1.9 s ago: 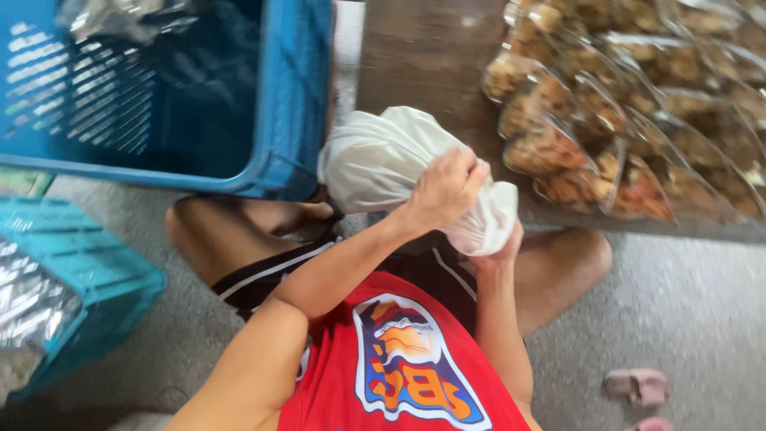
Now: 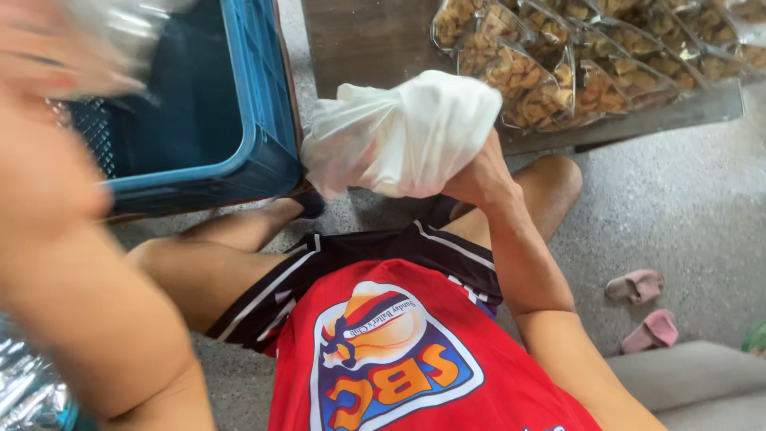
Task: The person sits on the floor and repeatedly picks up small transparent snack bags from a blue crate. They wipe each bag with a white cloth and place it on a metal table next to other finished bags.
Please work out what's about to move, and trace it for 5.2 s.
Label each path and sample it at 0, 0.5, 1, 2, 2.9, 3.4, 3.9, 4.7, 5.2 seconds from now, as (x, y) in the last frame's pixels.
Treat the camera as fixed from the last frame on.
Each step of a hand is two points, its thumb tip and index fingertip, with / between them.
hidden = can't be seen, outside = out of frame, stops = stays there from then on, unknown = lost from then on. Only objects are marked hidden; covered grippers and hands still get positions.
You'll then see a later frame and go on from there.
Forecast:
white cloth: (407, 134) (450, 149) (433, 132) (462, 186) (478, 146) (461, 150) (474, 153) (465, 161) (469, 179)
clear foil-backed snack bag: hidden (428, 121) (414, 89) (423, 102) (413, 168) (426, 133) (429, 117) (436, 129) (438, 147)
right hand: (415, 158)/(423, 117) (410, 158)/(423, 124) (402, 155)/(406, 121) (428, 181)/(422, 155) (468, 163)/(463, 139) (445, 156)/(446, 127) (448, 151)/(449, 129) (448, 155)/(452, 141) (468, 173)/(464, 169)

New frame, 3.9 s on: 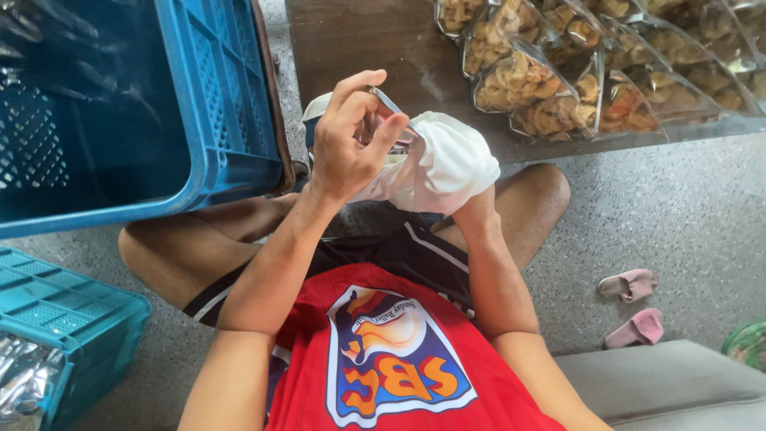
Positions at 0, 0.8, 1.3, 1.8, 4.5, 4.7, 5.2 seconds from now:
white cloth: (445, 163) (438, 167) (450, 178) (421, 174) (361, 154) (378, 163) (426, 105)
clear foil-backed snack bag: (385, 123) (392, 135) (376, 155) (467, 65) (515, 116) stops
clear foil-backed snack bag: hidden hidden hidden hidden outside (213, 98) (272, 103)
left hand: (399, 119)/(384, 119) (403, 129)/(388, 124) (413, 129)/(406, 128) (466, 41)/(448, 72) outside (154, 79)/(147, 110) (269, 123)/(274, 136)
right hand: (418, 156)/(419, 131) (420, 157)/(427, 141) (450, 172)/(447, 166) (402, 198)/(414, 185) (349, 170)/(354, 145) (350, 191)/(354, 143) (387, 148)/(404, 92)

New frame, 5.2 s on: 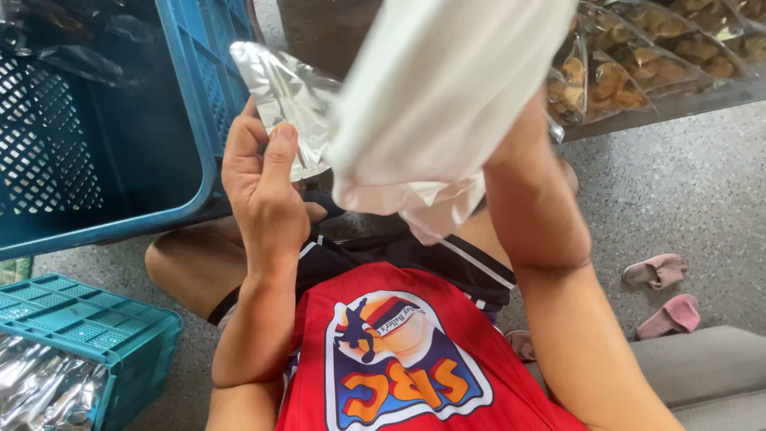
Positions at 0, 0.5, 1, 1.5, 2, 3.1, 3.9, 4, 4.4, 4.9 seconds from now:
white cloth: (437, 108) (418, 129) (426, 118) (434, 144) (444, 126) (427, 142) (424, 144) (424, 143) (409, 145) (408, 139)
clear foil-backed snack bag: (293, 108) (349, 117) (355, 126) (346, 94) (378, 197) (388, 139) (386, 137) (385, 138) (360, 145) (355, 137)
left hand: (291, 127)/(295, 140) (344, 142)/(342, 157) (328, 148)/(327, 148) (334, 84)/(334, 68) (398, 163)/(411, 162) (379, 107)/(371, 104) (387, 121)/(382, 112) (385, 123)/(381, 115) (371, 128)/(360, 130) (370, 145)/(350, 113)
right hand: (399, 151)/(414, 97) (380, 170)/(389, 122) (372, 168)/(376, 126) (391, 169)/(386, 137) (439, 158)/(431, 123) (410, 152)/(414, 128) (413, 159)/(419, 130) (406, 158)/(409, 133) (396, 158)/(397, 142) (390, 160)/(390, 141)

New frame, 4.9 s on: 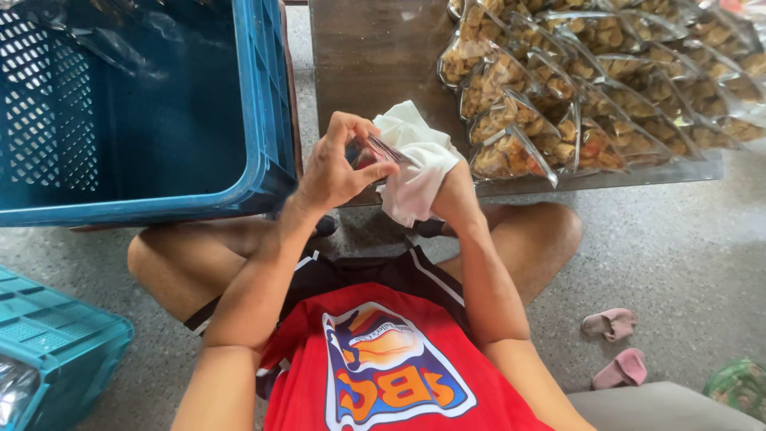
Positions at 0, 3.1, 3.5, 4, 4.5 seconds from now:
white cloth: (419, 162) (423, 154) (445, 149) (439, 155) (437, 170)
clear foil-backed snack bag: hidden hidden (395, 127) (377, 107) (371, 110)
right hand: (402, 179)/(403, 162) (400, 177)/(410, 133) (395, 160)/(408, 120) (408, 181)/(423, 131) (404, 190)/(402, 156)

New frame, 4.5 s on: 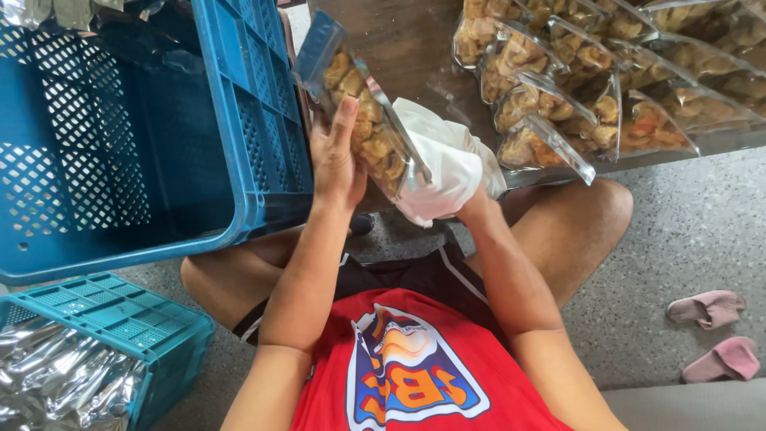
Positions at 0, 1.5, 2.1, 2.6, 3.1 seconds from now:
white cloth: (445, 165) (436, 158) (435, 158) (419, 141) (432, 157)
clear foil-backed snack bag: (361, 114) (388, 152) (389, 134) (388, 137) (388, 147)
left hand: (346, 99)/(337, 74) (410, 141)/(403, 136) (395, 125)/(386, 127) (396, 140)/(393, 138) (402, 144)/(380, 109)
right hand: (409, 191)/(407, 153) (423, 149)/(426, 132) (426, 157)/(431, 137) (404, 141)/(411, 130) (423, 153)/(419, 140)

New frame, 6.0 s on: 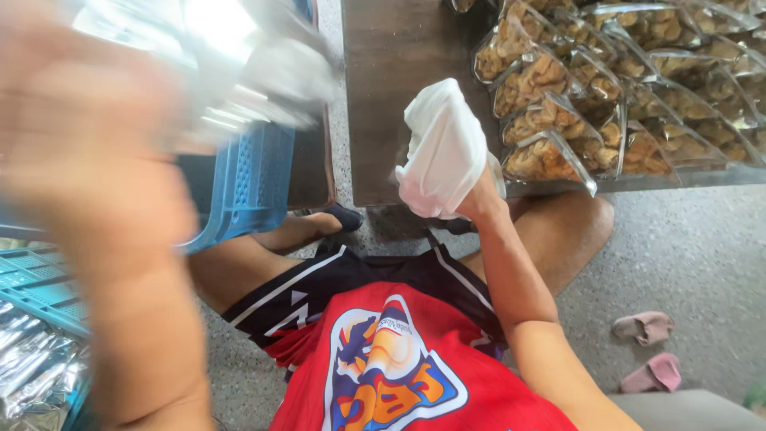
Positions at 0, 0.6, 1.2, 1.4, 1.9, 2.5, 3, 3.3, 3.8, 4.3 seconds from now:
white cloth: (440, 150) (447, 142) (466, 158) (467, 176) (467, 178) (472, 172) (458, 165) (449, 164) (444, 159) (454, 163)
clear foil-backed snack bag: (221, 66) (413, 131) (411, 126) (411, 136) (391, 130) (407, 178) (423, 188) (426, 153) (420, 159) (421, 151)
left hand: (172, 93)/(174, 64) (409, 160)/(407, 172) (374, 133)/(376, 129) (391, 130)/(375, 89) (390, 122)/(378, 96) (431, 174)/(434, 139) (436, 162)/(440, 148) (435, 148)/(434, 141) (425, 135)/(422, 130) (422, 139)/(414, 126)
right hand: (412, 181)/(420, 139) (398, 186)/(420, 126) (432, 188)/(438, 140) (434, 192)/(424, 143) (449, 204)/(440, 168) (484, 158)/(468, 137) (458, 159)/(453, 143) (435, 169)/(440, 140) (429, 167)/(436, 147) (443, 174)/(449, 151)

